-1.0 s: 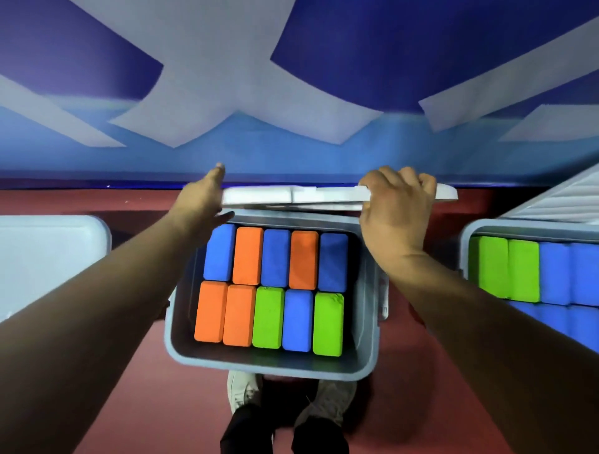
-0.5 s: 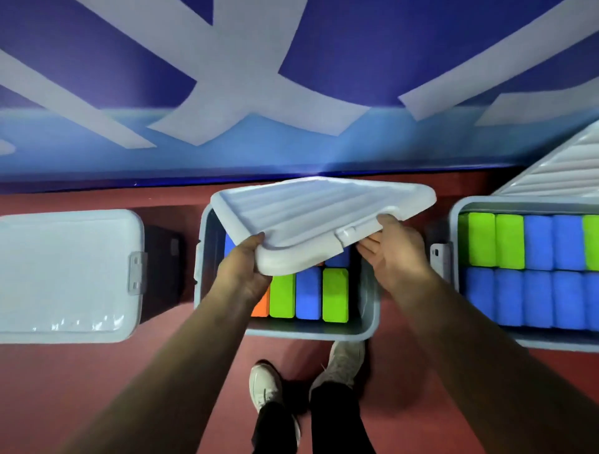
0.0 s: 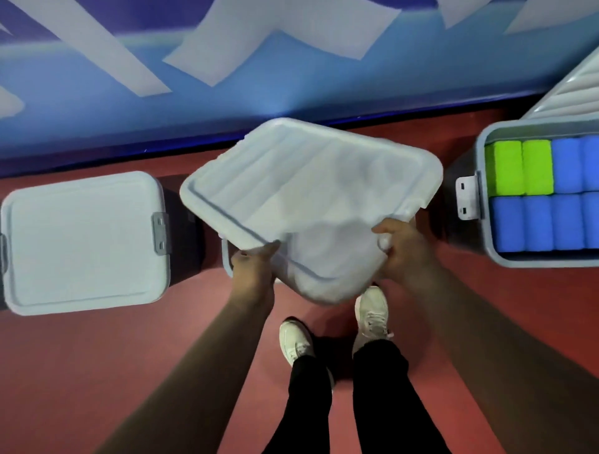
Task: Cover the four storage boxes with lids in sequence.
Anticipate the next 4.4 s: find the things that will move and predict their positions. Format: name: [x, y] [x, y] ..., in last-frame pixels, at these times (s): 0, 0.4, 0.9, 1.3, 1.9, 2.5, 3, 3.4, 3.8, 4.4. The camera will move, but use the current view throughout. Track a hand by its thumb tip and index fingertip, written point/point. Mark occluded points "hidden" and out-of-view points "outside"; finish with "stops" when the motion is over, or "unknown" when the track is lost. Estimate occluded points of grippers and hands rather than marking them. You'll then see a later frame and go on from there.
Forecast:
white ribbed plastic box lid: [314, 201] [315, 223] [307, 217] [308, 211] [309, 208] [315, 205] stops
left hand: [282, 241]/[264, 238] [319, 258]/[291, 223] [354, 269]/[340, 227] [363, 257]/[348, 217] [364, 256]/[351, 218] [255, 235]/[241, 225] [242, 228]/[216, 228] [234, 231]/[223, 224] [222, 220]/[209, 213] outside
right hand: [367, 231]/[366, 227] [388, 241]/[386, 218] [393, 231]/[404, 225] [396, 216]/[411, 200] [401, 215]/[408, 222] [303, 224]/[317, 190] [296, 236]/[308, 196] [297, 235]/[307, 197] [314, 208]/[333, 191] outside

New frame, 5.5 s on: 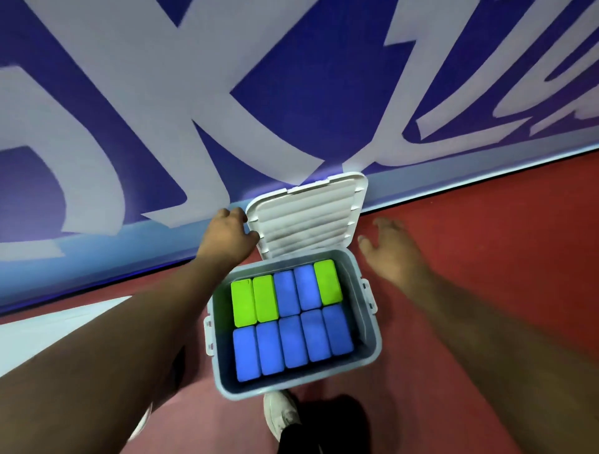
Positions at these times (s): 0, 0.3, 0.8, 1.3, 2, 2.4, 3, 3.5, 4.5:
white ribbed plastic box lid: [307, 217] [303, 217] [311, 230] [316, 251] [296, 298] [279, 313] [277, 309] [279, 310] [295, 310]
left hand: [254, 232]/[243, 219] [276, 211]/[261, 192] [291, 225]/[285, 220] [283, 253]/[276, 253] [310, 311]/[274, 287] [320, 355]/[302, 313] [333, 354]/[315, 315] [335, 356]/[317, 318] [242, 351]/[224, 342]
right hand: [363, 238]/[375, 227] [339, 201]/[348, 187] [340, 209]/[332, 208] [381, 243]/[395, 218] [365, 307]/[361, 287] [360, 314]/[361, 309] [359, 311]/[373, 306] [360, 311]/[363, 304] [290, 338]/[300, 303]

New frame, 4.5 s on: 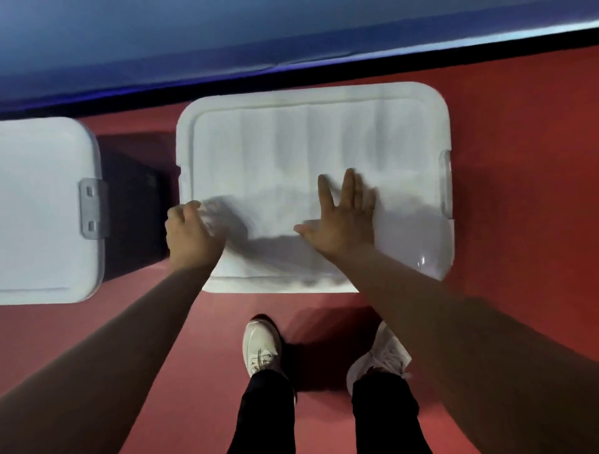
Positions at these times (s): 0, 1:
left hand: [221, 228]/[196, 211] [194, 222]/[173, 203]
right hand: [298, 226]/[326, 175] [290, 238]/[321, 181]

